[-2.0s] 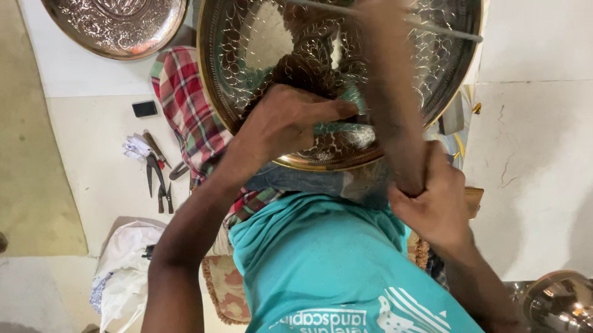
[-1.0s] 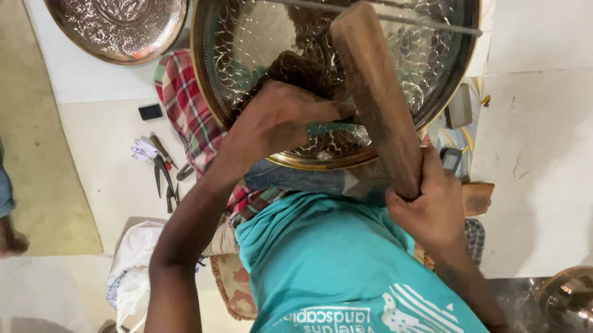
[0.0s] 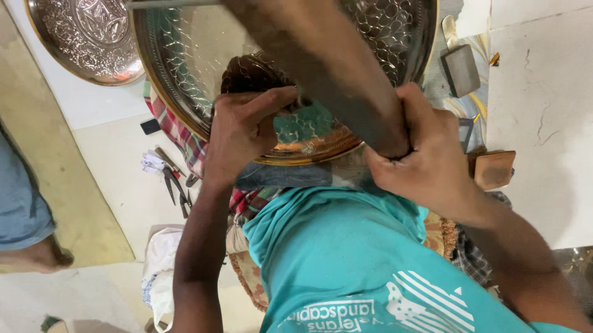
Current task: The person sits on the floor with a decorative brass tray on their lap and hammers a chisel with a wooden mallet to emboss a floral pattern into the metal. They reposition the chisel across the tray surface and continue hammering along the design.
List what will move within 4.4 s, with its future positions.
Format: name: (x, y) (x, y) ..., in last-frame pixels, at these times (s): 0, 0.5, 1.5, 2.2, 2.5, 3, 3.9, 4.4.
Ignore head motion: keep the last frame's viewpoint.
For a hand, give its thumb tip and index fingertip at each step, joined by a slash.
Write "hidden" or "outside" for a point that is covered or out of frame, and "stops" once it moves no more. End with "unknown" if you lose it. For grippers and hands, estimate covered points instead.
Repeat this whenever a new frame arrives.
wooden mallet stick: (324, 65) (278, 78) (308, 65) (333, 66) (398, 69) (517, 80) (534, 71) (399, 55)
small metal chisel: (302, 98) (303, 100) (304, 103) (311, 106) (314, 107) (151, 126) (285, 101) (326, 123)
large embossed brass tray: (284, 32) (284, 32) (284, 32) (284, 32) (284, 32) (285, 22) (295, 21) (277, 26)
left hand: (265, 117)/(288, 95) (267, 117)/(290, 103) (264, 128)/(299, 94) (267, 127)/(299, 94) (267, 129)/(300, 95) (187, 111)/(177, 101) (298, 128)/(290, 97) (315, 136)/(324, 116)
right hand: (373, 143)/(383, 100) (376, 154)/(382, 114) (365, 147)/(378, 108) (366, 152)/(380, 109) (371, 150)/(389, 123) (382, 152)/(395, 150) (392, 138)/(417, 121) (406, 138)/(422, 123)

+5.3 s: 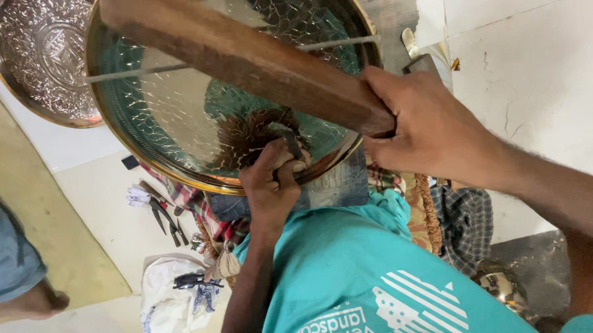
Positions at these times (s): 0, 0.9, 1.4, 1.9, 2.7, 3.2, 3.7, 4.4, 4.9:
wooden mallet stick: (250, 65) (255, 65) (265, 66) (288, 121) (284, 87) (298, 75) (315, 68) (368, 111) (326, 107)
small metal chisel: (293, 146) (296, 146) (297, 148) (300, 155) (303, 148) (307, 149) (308, 149) (259, 124) (289, 144)
left hand: (285, 163)/(294, 148) (288, 159)/(295, 153) (285, 162)/(291, 144) (285, 163)/(293, 143) (284, 162)/(295, 144) (282, 168)/(295, 146) (284, 166)/(295, 146) (264, 132)/(268, 117) (267, 150)/(285, 134)
right hand: (380, 148)/(373, 116) (379, 144)/(378, 117) (384, 161)/(375, 126) (383, 162)/(376, 121) (383, 157)/(384, 127) (384, 158)/(388, 126) (384, 161)/(391, 135) (354, 189)/(371, 169) (359, 179)/(376, 155)

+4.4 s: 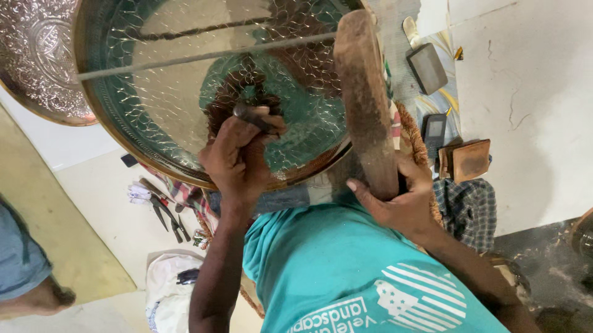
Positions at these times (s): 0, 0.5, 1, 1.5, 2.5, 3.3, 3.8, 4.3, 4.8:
wooden mallet stick: (367, 104) (324, 100) (268, 122) (218, 121) (226, 114) (275, 102) outside outside (412, 59)
small metal chisel: (256, 118) (287, 139) hidden hidden hidden hidden (160, 167) (124, 115) (277, 142)
large embossed brass tray: (227, 65) (227, 65) (227, 65) (227, 65) (227, 65) (227, 65) (236, 59) (238, 55) (259, 47)
left hand: (261, 127)/(265, 111) (265, 145)/(282, 128) (258, 141)/(268, 137) (255, 145)/(265, 141) (255, 146)/(259, 151) (263, 157)/(274, 143) (174, 149)/(162, 146) (136, 109)/(128, 105) (271, 162)/(269, 138)
right hand: (354, 183)/(371, 163) (359, 174)/(376, 148) (387, 171)/(387, 128) (367, 166)/(364, 123) (365, 162)/(363, 117) (381, 169)/(382, 126) (386, 81)/(407, 70) (369, 113)/(380, 101) (367, 147)/(381, 134)

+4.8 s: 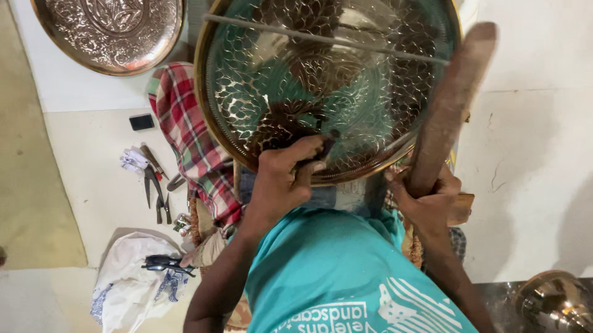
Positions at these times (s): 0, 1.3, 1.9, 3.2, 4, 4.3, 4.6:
wooden mallet stick: (450, 111) (320, 122) (330, 129) (337, 138) (370, 120) (341, 144) (376, 129)
small metal chisel: (326, 145) (319, 160) (319, 161) (321, 164) stops
left hand: (311, 162)/(322, 140) (299, 163)/(319, 151) (296, 164)/(316, 152) (297, 166)/(321, 151) (298, 172)/(324, 156) stops
right hand: (391, 174)/(405, 166) (398, 189)/(399, 156) (399, 195)/(401, 164) (395, 202)/(401, 169) (389, 201)/(401, 176) (386, 207)/(395, 178) (383, 208)/(389, 183)

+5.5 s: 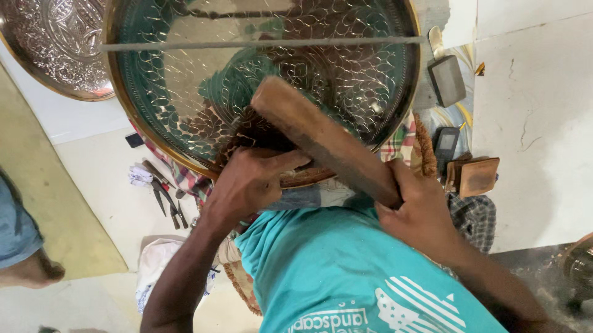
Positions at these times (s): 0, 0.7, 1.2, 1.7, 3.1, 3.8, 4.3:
wooden mallet stick: (326, 141) (326, 146) (372, 145) (377, 129) (293, 97) (263, 132) (267, 107)
small metal chisel: (307, 165) (307, 168) (264, 156) (276, 127) (294, 139) hidden hidden
left hand: (271, 180)/(309, 151) (272, 178)/(309, 152) (265, 151)/(277, 138) (274, 128)/(278, 117) (273, 143)/(288, 137) (264, 154)/(272, 151) (261, 150)/(270, 149)
right hand: (372, 200)/(382, 177) (366, 198)/(379, 179) (363, 201)/(377, 173) (352, 206)/(370, 180) (381, 181)/(386, 138) (388, 179)/(387, 138) (390, 186)/(397, 145)

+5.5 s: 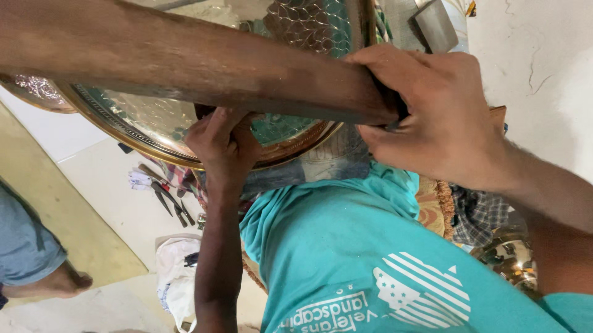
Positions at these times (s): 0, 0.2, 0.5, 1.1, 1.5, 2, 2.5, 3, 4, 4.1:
wooden mallet stick: (195, 63) (185, 74) (209, 102) (216, 84) (300, 39) (307, 36) (331, 27) (389, 5) (362, 31) outside
small metal chisel: hidden hidden hidden hidden (280, 86) (286, 82) (293, 83) (295, 85) stops
left hand: (235, 116)/(247, 114) (231, 119)/(241, 122) (232, 122)/(239, 125) (241, 125)/(246, 119) (246, 113)/(255, 90) (251, 111)/(266, 77) (255, 109)/(274, 77) (258, 103)/(281, 76) (259, 107)/(279, 81) (259, 105)/(277, 80)
right hand: (367, 127)/(356, 63) (360, 133)/(354, 81) (355, 122)/(341, 75) (361, 134)/(356, 83) (382, 124)/(384, 82) (365, 113)/(378, 83) (368, 120)/(379, 91) (379, 123)/(397, 103) (367, 126)/(387, 109) (375, 127)/(391, 110)

